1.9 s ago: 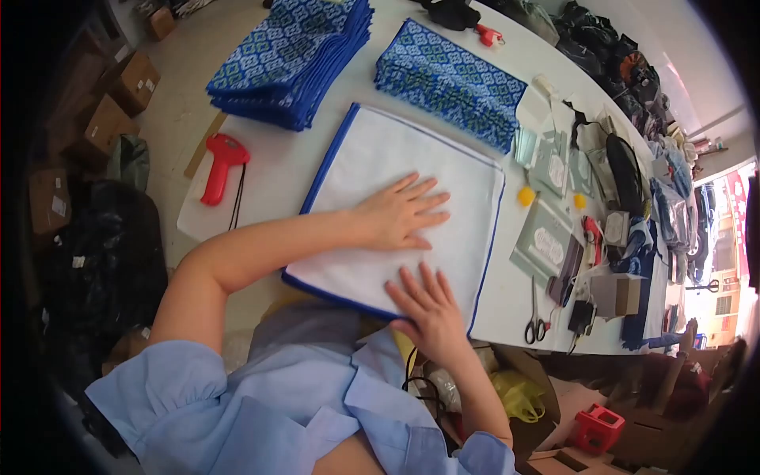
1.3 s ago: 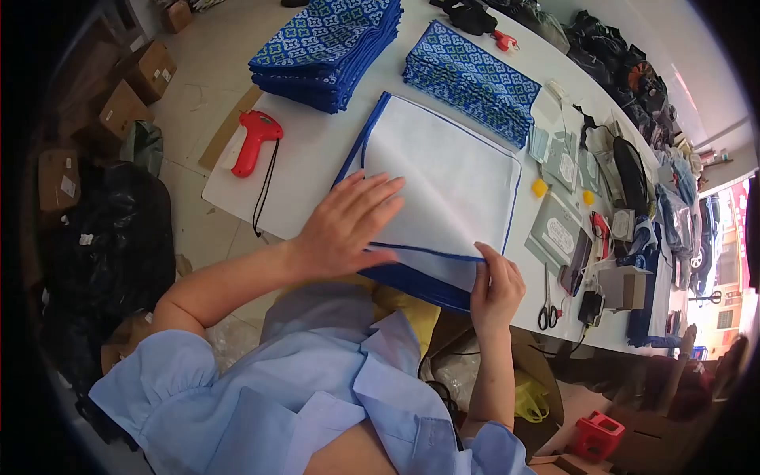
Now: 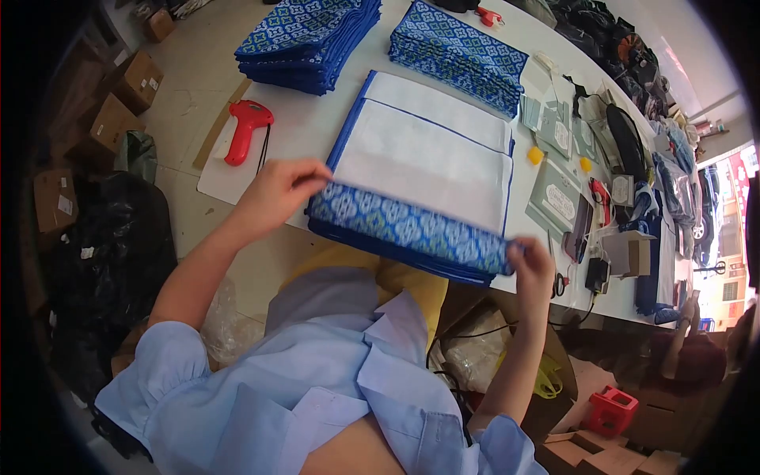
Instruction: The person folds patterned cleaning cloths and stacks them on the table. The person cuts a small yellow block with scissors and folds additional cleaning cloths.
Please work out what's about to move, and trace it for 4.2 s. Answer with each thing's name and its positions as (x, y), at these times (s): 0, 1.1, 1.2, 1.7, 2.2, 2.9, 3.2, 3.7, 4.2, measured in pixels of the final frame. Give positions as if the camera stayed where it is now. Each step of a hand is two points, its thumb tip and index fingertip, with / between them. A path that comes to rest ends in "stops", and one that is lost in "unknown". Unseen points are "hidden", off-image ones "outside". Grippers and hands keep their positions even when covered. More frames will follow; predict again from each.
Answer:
blue patterned cleaning cloth: (422, 184) (427, 159) (427, 162) (428, 160) (428, 160) (418, 168) stops
left hand: (320, 185)/(328, 181) (405, 144)/(407, 118) (408, 172)/(407, 132) (405, 173)/(411, 138) (409, 179)/(413, 140) (365, 102)/(371, 96) (366, 100)/(368, 93) (369, 105)/(371, 95) (372, 99)/(370, 97)
right hand: (511, 249)/(510, 245) (505, 157)/(510, 136) (506, 155)/(508, 132) (411, 191)/(421, 156) (463, 199)/(483, 168) (501, 154)/(500, 143) (503, 155)/(503, 144) (504, 161)/(507, 155) (508, 163)/(511, 160)

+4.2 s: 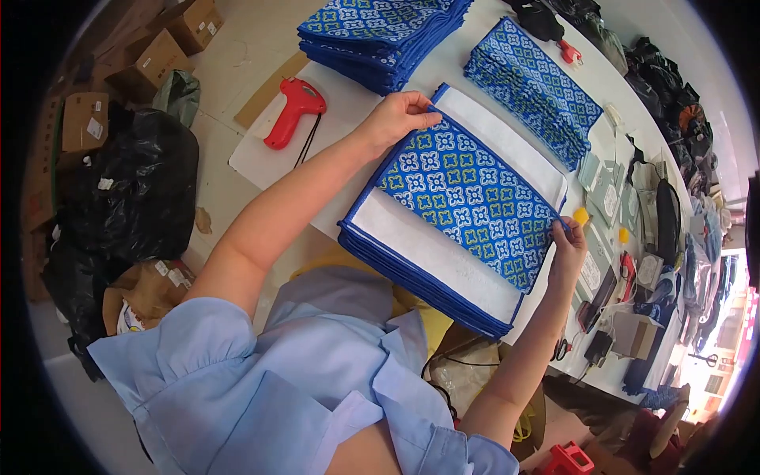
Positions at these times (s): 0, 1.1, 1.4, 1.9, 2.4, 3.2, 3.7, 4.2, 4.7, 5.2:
blue patterned cleaning cloth: (470, 199) (481, 202) (487, 196) (493, 199) (554, 74) (543, 83) (540, 89) stops
blue patterned cleaning cloth: (433, 255) (433, 255) (433, 255) (433, 255) (433, 255) (433, 255) (433, 255) (433, 255) (433, 255) (476, 204)
left hand: (440, 120)/(439, 117) (432, 128)/(423, 120) (441, 130)/(433, 126) (440, 135)/(428, 130) (503, 19)/(497, 19) (517, 30)/(511, 25) (544, 92)/(536, 59) (523, 167)/(539, 144) (480, 222)/(503, 195) (435, 264)/(447, 242)
right hand: (555, 222)/(558, 220) (553, 236)/(553, 237) (557, 232)/(560, 242) (568, 237)/(563, 249) (613, 112)/(612, 121) (593, 95)/(606, 106) (566, 105)/(581, 100) (484, 244)/(502, 186) (458, 300)/(458, 279) (482, 271)/(486, 266)

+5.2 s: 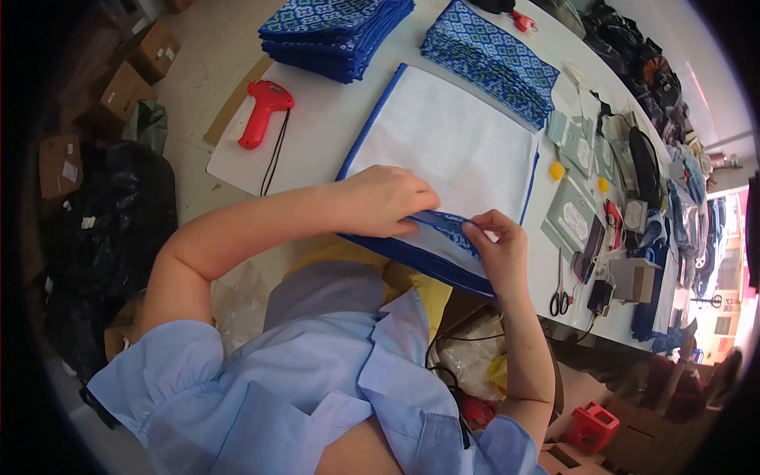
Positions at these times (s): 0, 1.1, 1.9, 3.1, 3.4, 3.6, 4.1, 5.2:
blue patterned cleaning cloth: (449, 166) (450, 186) (448, 162) (455, 167) (455, 165) (455, 165) (450, 161) (469, 172)
left hand: (419, 228)/(428, 206) (340, 220)/(360, 213) (404, 100)/(399, 95) (428, 133)/(436, 110) (431, 164)/(431, 121) (433, 164)/(427, 116) (407, 166)/(403, 125) (412, 122)/(410, 118)
right hand: (467, 230)/(470, 225) (531, 305)/(532, 298) (536, 172)/(545, 166) (529, 156)/(551, 147) (446, 170)/(460, 143) (509, 199)/(528, 177) (523, 200)/(532, 203) (534, 200)/(531, 204)

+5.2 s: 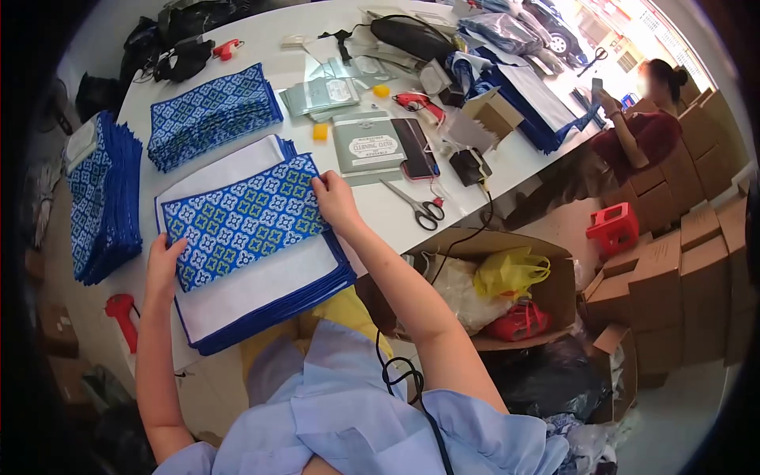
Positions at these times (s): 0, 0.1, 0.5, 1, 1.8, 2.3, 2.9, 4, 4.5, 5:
blue patterned cleaning cloth: (246, 222) (246, 221) (241, 226) (206, 81) (205, 108) stops
blue patterned cleaning cloth: (261, 285) (261, 285) (261, 285) (261, 285) (261, 285) (261, 285) (234, 239) (227, 260) (238, 218) (237, 220)
left hand: (183, 238)/(184, 234) (180, 238)/(183, 235) (183, 237)/(188, 240) (147, 95)/(141, 99) (175, 104)/(167, 95) (212, 144)/(206, 129) (248, 274)/(246, 245) (188, 346)/(192, 334) (170, 215)/(165, 219) (171, 212)/(165, 217)
right hand: (315, 179)/(320, 181) (313, 179)/(317, 181) (317, 180)/(323, 182) (270, 48)/(276, 51) (230, 86)/(233, 70) (220, 177)/(208, 148) (268, 300)/(264, 294) (352, 267)/(344, 260) (293, 152)/(306, 152) (300, 154)/(311, 152)

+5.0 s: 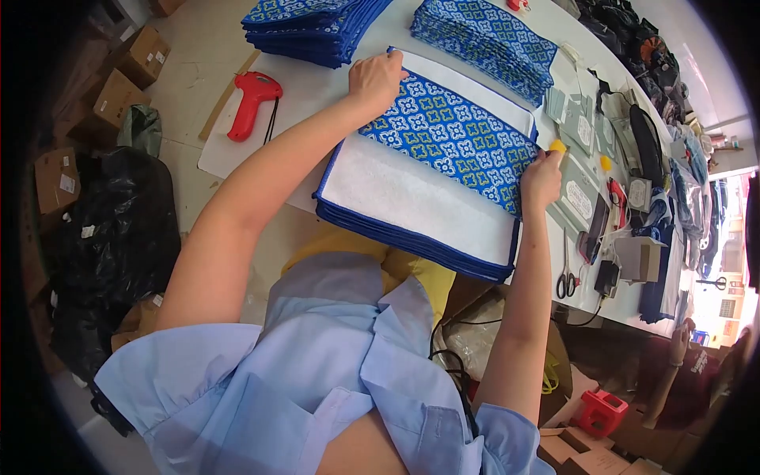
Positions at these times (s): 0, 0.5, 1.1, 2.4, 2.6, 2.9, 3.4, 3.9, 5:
blue patterned cleaning cloth: (451, 138) (462, 138) (470, 147) (464, 140) (457, 140) (468, 139) (495, 28) (493, 30) (491, 36)
blue patterned cleaning cloth: (422, 204) (422, 204) (422, 204) (422, 204) (422, 204) (422, 204) (422, 204) (422, 204) (440, 149)
left hand: (405, 71)/(396, 68) (433, 120)/(437, 89) (404, 98)/(405, 68) (399, 92)/(391, 86) (397, 91)/(387, 88) (406, 82)/(398, 76) outside outside (405, 194)/(422, 177)
right hand: (543, 151)/(548, 158) (473, 142)/(495, 118) (532, 179)/(536, 184) (538, 178)/(537, 184) (539, 178)/(537, 184) (553, 172)/(549, 177) (558, 55)/(561, 62) (554, 58)/(567, 59) (468, 198)/(469, 194)

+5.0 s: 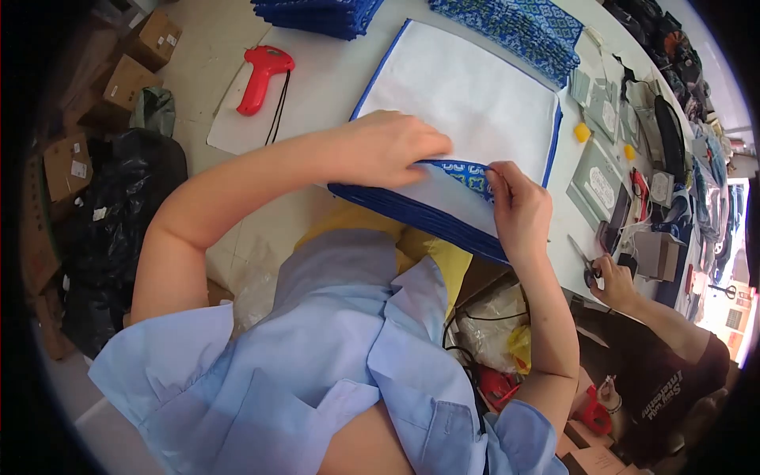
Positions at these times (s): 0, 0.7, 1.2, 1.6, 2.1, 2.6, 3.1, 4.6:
blue patterned cleaning cloth: (461, 125) (467, 152) (478, 127) (479, 126) (484, 119) (489, 124) (479, 119) (518, 5)
left hand: (422, 169)/(442, 153) (365, 156)/(372, 149) (440, 54)/(431, 51) (432, 54)/(409, 41) (437, 54)/(427, 51) (433, 52)/(417, 53) (407, 69)/(400, 63) outside
right hand: (490, 177)/(491, 173) (561, 247)/(559, 244) (568, 144)/(575, 149) (565, 153)/(565, 165) (559, 164)/(566, 161) (564, 160)/(556, 172) (554, 149)/(560, 156) (581, 25)/(595, 36)

